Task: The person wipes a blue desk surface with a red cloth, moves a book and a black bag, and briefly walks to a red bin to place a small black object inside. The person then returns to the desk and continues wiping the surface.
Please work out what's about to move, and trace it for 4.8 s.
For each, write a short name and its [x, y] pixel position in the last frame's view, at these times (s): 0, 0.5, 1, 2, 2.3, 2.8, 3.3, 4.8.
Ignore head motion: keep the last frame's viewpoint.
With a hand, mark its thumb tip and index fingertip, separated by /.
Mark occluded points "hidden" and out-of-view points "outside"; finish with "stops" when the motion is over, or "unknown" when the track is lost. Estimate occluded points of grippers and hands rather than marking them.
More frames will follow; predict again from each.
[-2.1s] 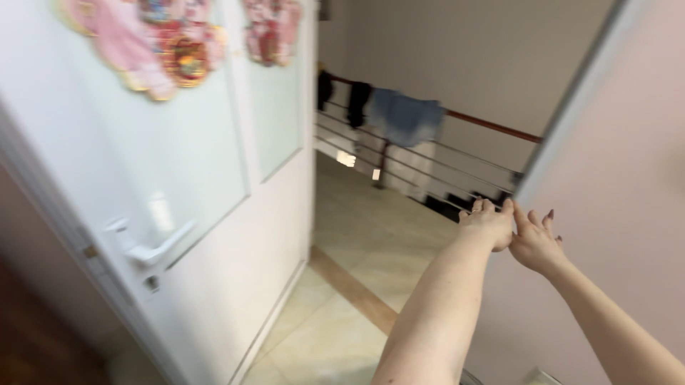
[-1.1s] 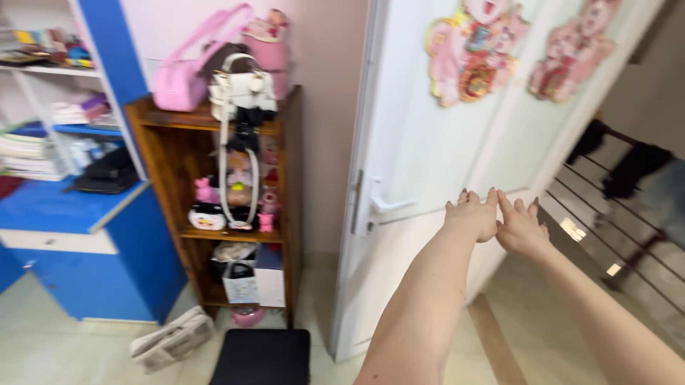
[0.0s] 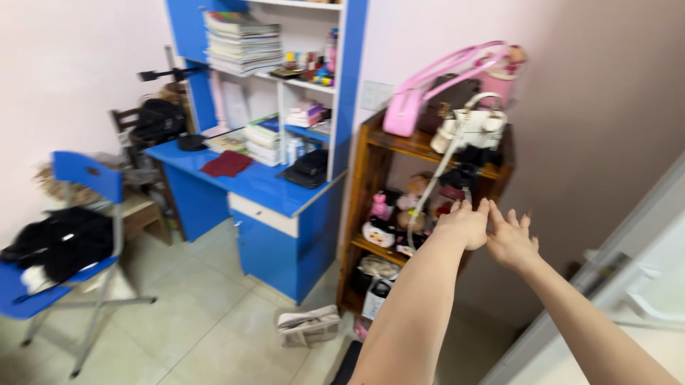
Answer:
left hand: [481, 234]/[483, 202] [397, 188]/[394, 163] [334, 167]/[327, 146] [250, 143]/[248, 129] [241, 130]/[240, 120] [230, 120]/[232, 112] [222, 115]/[228, 107] [238, 167]/[245, 161]
right hand: [479, 227]/[492, 204] [396, 185]/[401, 165] [332, 165]/[332, 145] [248, 141]/[251, 127] [238, 128]/[242, 118] [232, 121]/[237, 114] [228, 117]/[236, 113] [240, 166]/[248, 163]

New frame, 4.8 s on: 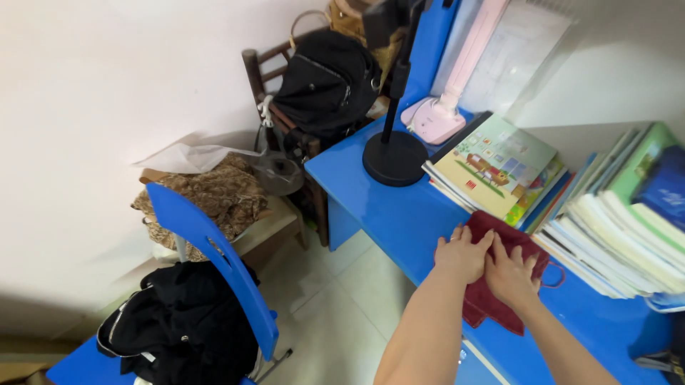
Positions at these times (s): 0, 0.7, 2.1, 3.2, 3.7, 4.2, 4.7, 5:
dark red cloth: [497, 273] [471, 257] [541, 324] [405, 229] [411, 225] [516, 308] [544, 305] [546, 306]
left hand: [479, 253]/[492, 233] [455, 245]/[463, 228] [531, 301]/[539, 293] [411, 218]/[426, 207] [416, 220]/[425, 201] [525, 295]/[524, 275] [552, 297]/[557, 275] [555, 297]/[561, 275]
right hand: [486, 254]/[496, 237] [462, 245]/[489, 234] [550, 296]/[575, 293] [418, 225]/[444, 213] [426, 224]/[442, 205] [526, 297]/[549, 284] [558, 298]/[580, 283] [561, 299]/[583, 284]

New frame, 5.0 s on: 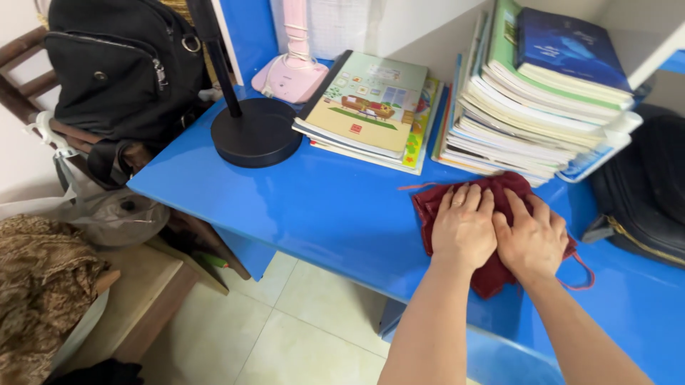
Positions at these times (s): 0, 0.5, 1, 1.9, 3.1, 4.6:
dark red cloth: [492, 230] [535, 292] [678, 345] [530, 286] [300, 192] [295, 178]
left hand: [493, 216]/[488, 191] [542, 282]/[532, 247] outside [527, 270]/[530, 242] [283, 187]/[276, 167] [237, 163]/[230, 136]
right hand: [499, 215]/[510, 190] [546, 279]/[554, 252] outside [534, 268]/[556, 250] [308, 180]/[303, 142] [287, 141]/[276, 123]

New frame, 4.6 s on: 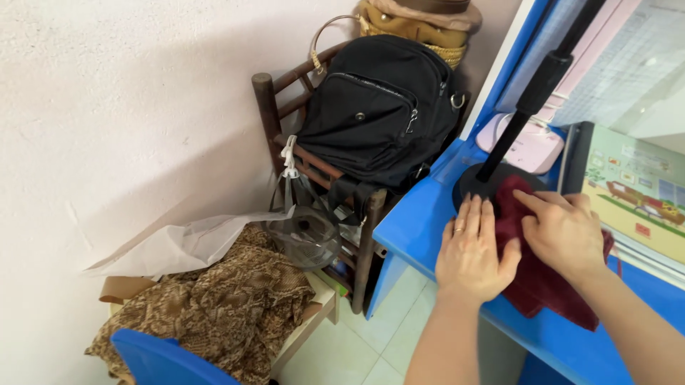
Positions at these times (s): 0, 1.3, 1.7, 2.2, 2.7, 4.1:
dark red cloth: [535, 262] [519, 257] [515, 255] [514, 262] [524, 238] [525, 265]
black phone stand with round base: [538, 88] [538, 88] [538, 88] [538, 88] [538, 88] [525, 102]
left hand: [514, 243]/[487, 203] [478, 227]/[468, 197] [476, 238]/[464, 195] [480, 240]/[473, 193] [485, 236]/[474, 199] [496, 188]/[468, 177]
right hand: [535, 217]/[518, 192] [510, 213]/[487, 192] [503, 215]/[483, 193] [520, 221]/[510, 194] [505, 198]/[510, 178] [508, 218]/[512, 202]

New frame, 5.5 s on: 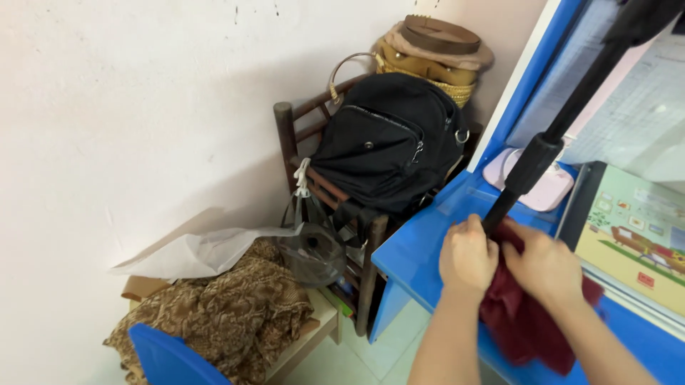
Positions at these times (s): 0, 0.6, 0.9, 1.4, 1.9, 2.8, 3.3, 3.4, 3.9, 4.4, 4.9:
dark red cloth: [524, 310] [520, 300] [519, 290] [517, 305] [527, 308] [557, 285] stops
left hand: [483, 243]/[478, 235] [484, 238]/[476, 219] [483, 240]/[477, 218] [485, 240]/[473, 213] [477, 240]/[468, 209] [516, 225]/[500, 199] [485, 203]/[462, 193] [500, 209]/[459, 186] [522, 221]/[458, 189] [471, 203]/[460, 202] [471, 210]/[466, 199]
right hand: [510, 246]/[501, 222] [515, 246]/[507, 222] [493, 234]/[492, 226] [507, 240]/[508, 249] [501, 230]/[503, 240] [528, 216]/[524, 211] [513, 219]/[517, 201] [513, 218]/[519, 200] [510, 218]/[509, 194] [511, 214]/[514, 204] [504, 211]/[513, 199]

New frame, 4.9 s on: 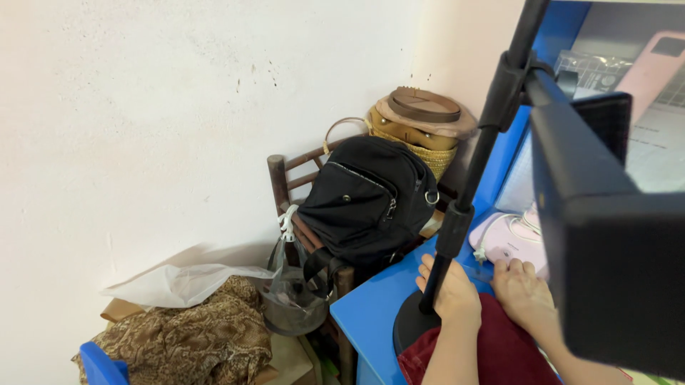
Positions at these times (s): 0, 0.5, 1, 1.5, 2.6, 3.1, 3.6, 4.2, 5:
clear plastic ruler: [478, 272] [478, 272] hidden hidden [445, 261] [445, 250] [501, 276] [528, 293] [627, 358]
left hand: [450, 276]/[446, 265] [453, 266]/[438, 251] [461, 267]/[450, 248] [472, 280]/[460, 268] [463, 293]/[461, 278] [467, 284]/[470, 290] [488, 307]/[465, 279] [568, 349]/[536, 323] outside/[599, 381]
right hand: [493, 282]/[504, 270] [478, 276]/[495, 258] [493, 266]/[494, 261] [485, 272]/[486, 265] [466, 288]/[471, 248] [465, 278]/[457, 256] [491, 288]/[481, 256] [569, 338]/[549, 294] [601, 366]/[610, 362]

